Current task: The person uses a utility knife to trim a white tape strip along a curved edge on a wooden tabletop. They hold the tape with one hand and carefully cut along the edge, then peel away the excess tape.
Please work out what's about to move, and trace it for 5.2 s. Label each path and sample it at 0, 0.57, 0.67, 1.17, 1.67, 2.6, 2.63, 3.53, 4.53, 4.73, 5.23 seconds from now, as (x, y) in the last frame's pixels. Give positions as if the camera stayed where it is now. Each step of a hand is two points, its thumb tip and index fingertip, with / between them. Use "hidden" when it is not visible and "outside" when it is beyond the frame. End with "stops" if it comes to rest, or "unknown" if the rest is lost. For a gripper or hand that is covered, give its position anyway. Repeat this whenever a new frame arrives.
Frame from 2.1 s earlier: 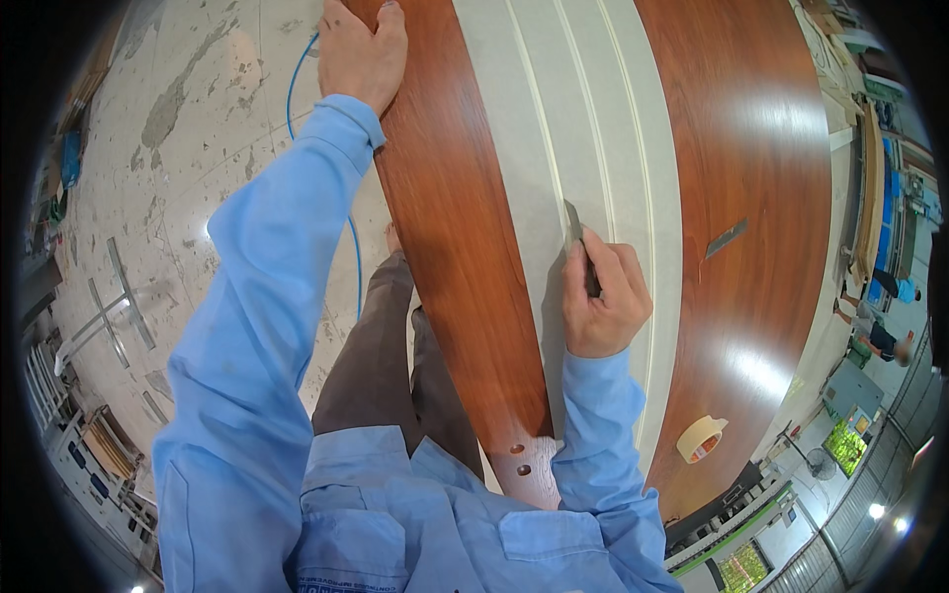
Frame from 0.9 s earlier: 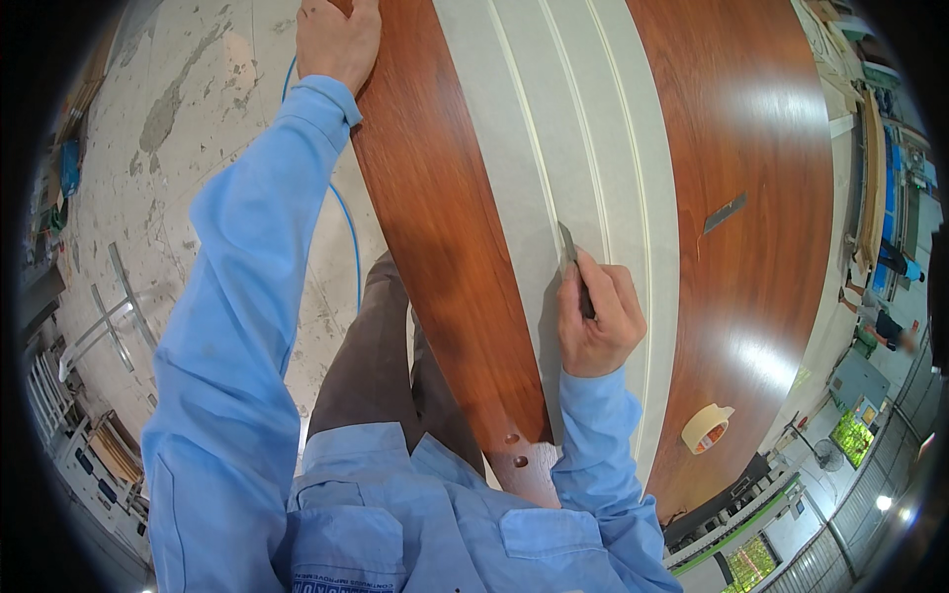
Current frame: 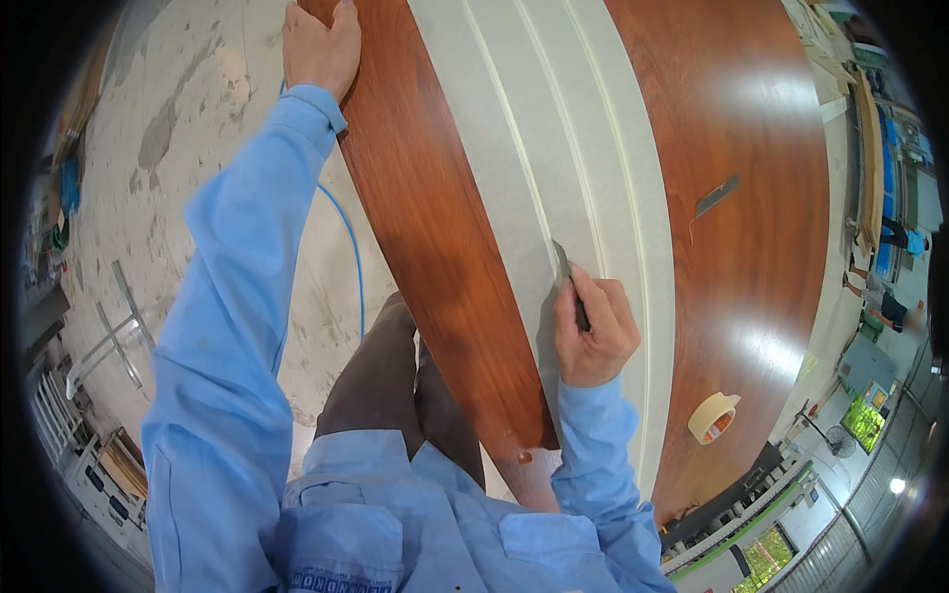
left hand: (340, 3)/(302, 8) (359, 59)/(333, 71) (358, 59)/(332, 71) (354, 57)/(337, 48) (353, 58)/(330, 47) (497, 263)/(544, 230) (497, 261)/(543, 228) (504, 258)/(536, 226) stops
right hand: (568, 287)/(575, 262) (568, 273)/(574, 257) (570, 272)/(576, 256) (569, 272)/(574, 256) (571, 281)/(577, 265) (571, 277)/(579, 256) (571, 276)/(578, 255) (569, 280)/(575, 259) (573, 293)/(578, 272) (574, 295)/(579, 275) (576, 303)/(581, 284)

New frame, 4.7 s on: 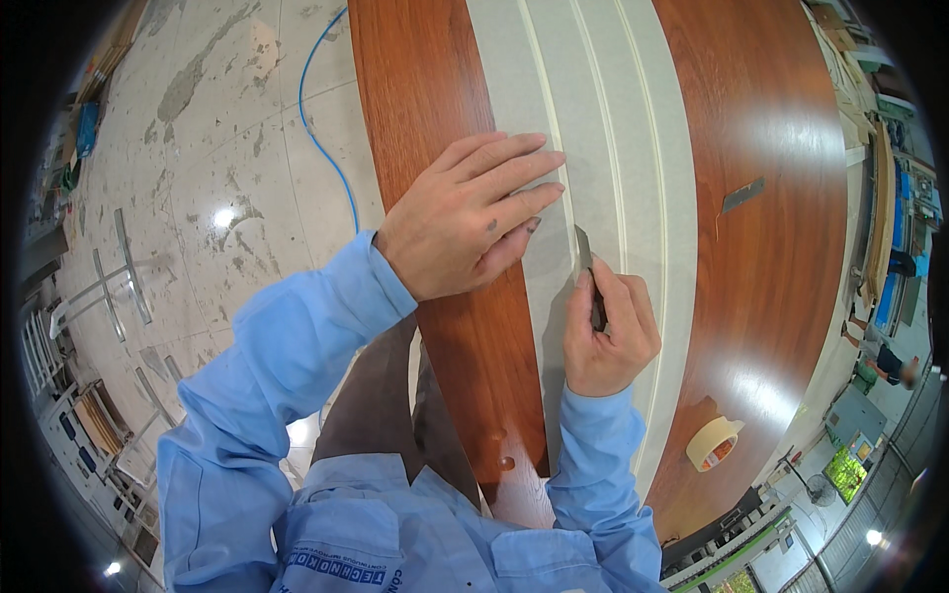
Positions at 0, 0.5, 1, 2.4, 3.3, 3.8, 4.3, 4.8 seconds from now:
left hand: (519, 222)/(555, 190) (515, 216)/(555, 190) (514, 212)/(552, 191) (502, 261)/(557, 242) (516, 261)/(553, 242) stops

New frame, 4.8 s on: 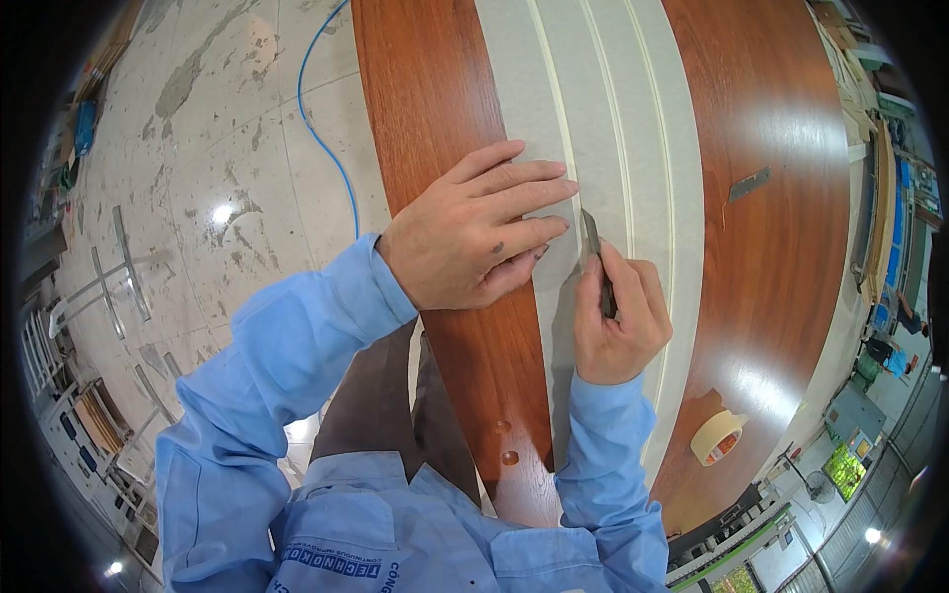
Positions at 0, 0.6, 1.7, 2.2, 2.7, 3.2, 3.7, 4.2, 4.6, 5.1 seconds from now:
dark utility knife blade: (599, 262) (600, 268) (599, 288) (599, 299) (598, 309) (605, 313) (598, 313) (596, 311) (597, 322) (597, 337)
right hand: (592, 265)/(604, 238) (592, 270)/(604, 244) (595, 290)/(605, 265) unknown

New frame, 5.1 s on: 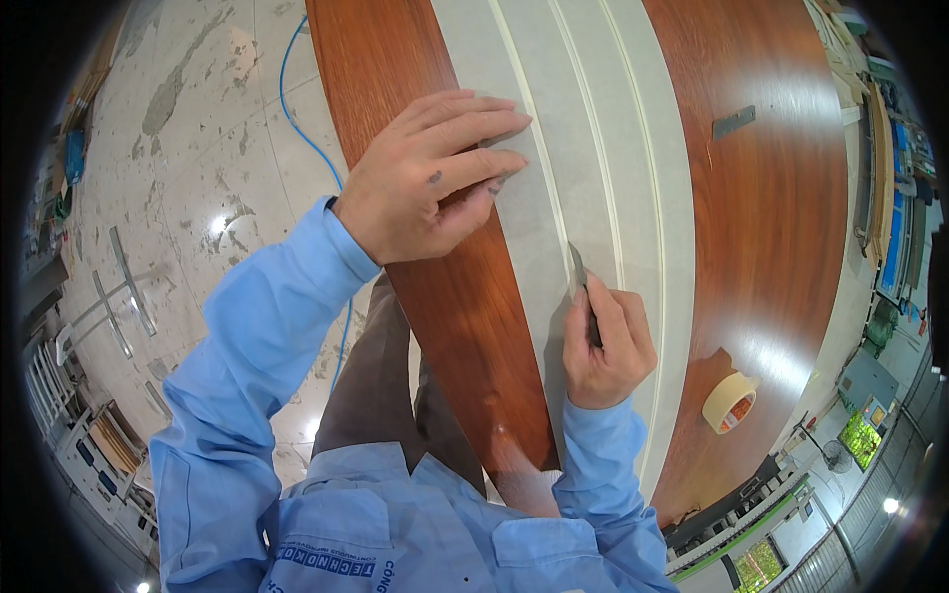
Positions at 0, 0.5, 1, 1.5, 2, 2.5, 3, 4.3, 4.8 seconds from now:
dark utility knife blade: (584, 292) (585, 307) (588, 325) (590, 340) (591, 356) (592, 375) (592, 392) (592, 431) (601, 424)
left hand: (473, 176)/(518, 163) (473, 173)/(506, 157) (467, 166)/(508, 155) (466, 159)/(508, 149) (464, 155)/(505, 145) (471, 150)/(503, 142) (469, 142)/(507, 133) (467, 133)/(500, 116) (451, 214)/(433, 150)
right hand: (581, 298)/(593, 268) (581, 311)/(594, 285) (583, 328)/(594, 306) (586, 343)/(595, 322) (588, 358)/(597, 340) (589, 375)/(598, 359) (589, 393)/(598, 378) (589, 430)/(599, 420) (599, 421)/(607, 416)

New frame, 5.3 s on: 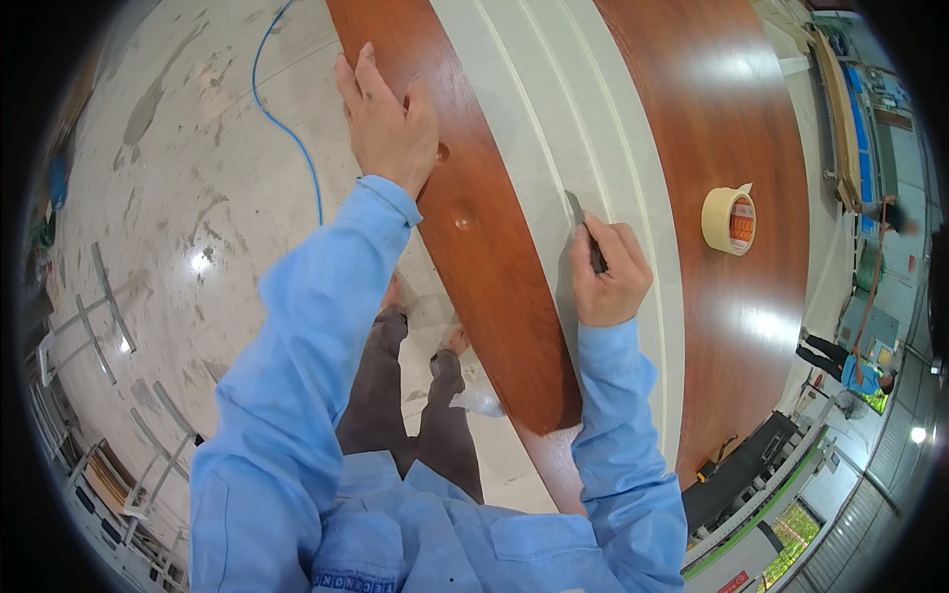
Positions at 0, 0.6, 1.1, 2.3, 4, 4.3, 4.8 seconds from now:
dark utility knife blade: (587, 231) (588, 242) (591, 253) (598, 291) (610, 371) (611, 381) (613, 394)
left hand: (412, 82)/(364, 48) (411, 71)/(357, 47) (412, 67)/(356, 46) (401, 64)/(348, 42) (380, 47)/(327, 29) (377, 44)/(322, 26) (373, 38)/(322, 20)
right hand: (585, 232)/(588, 214) (583, 243)/(587, 225) (586, 254)/(591, 234) (593, 292)/(600, 275) (606, 371)/(615, 357) (607, 381)/(616, 368) (609, 395)/(618, 384)

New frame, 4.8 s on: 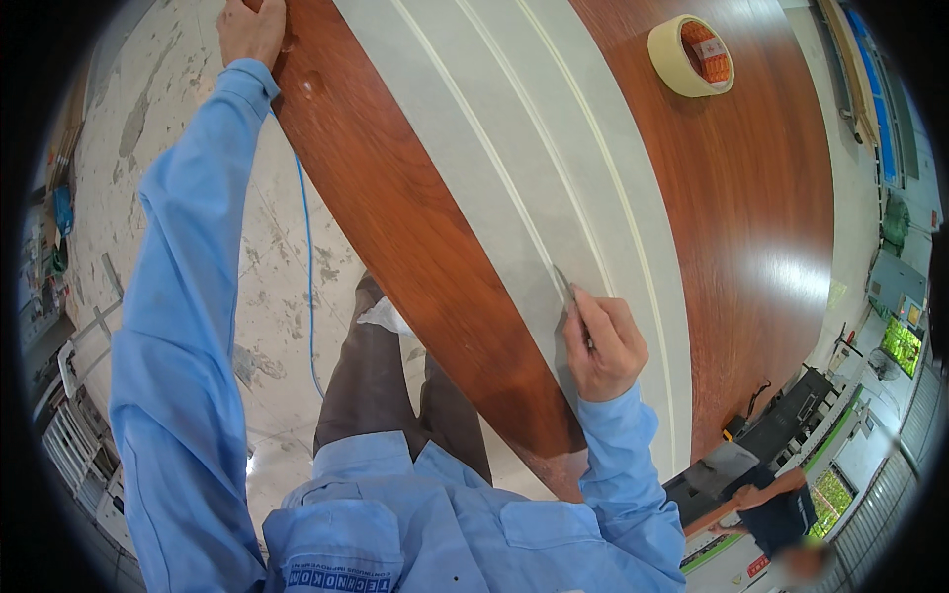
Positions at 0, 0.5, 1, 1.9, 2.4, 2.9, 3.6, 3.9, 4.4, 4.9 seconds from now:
dark utility knife blade: (575, 305) (581, 320) (580, 312) (583, 300) (588, 312) (594, 329) (602, 349) (604, 359) (608, 376) (612, 392)
left hand: outside outside (318, 63)/(265, 48) (394, 167)/(326, 137) (392, 156)/(323, 136) (390, 155)/(321, 132) (380, 152)/(314, 133) (374, 149)/(311, 132) (371, 148)/(308, 131) (364, 145)/(304, 129)

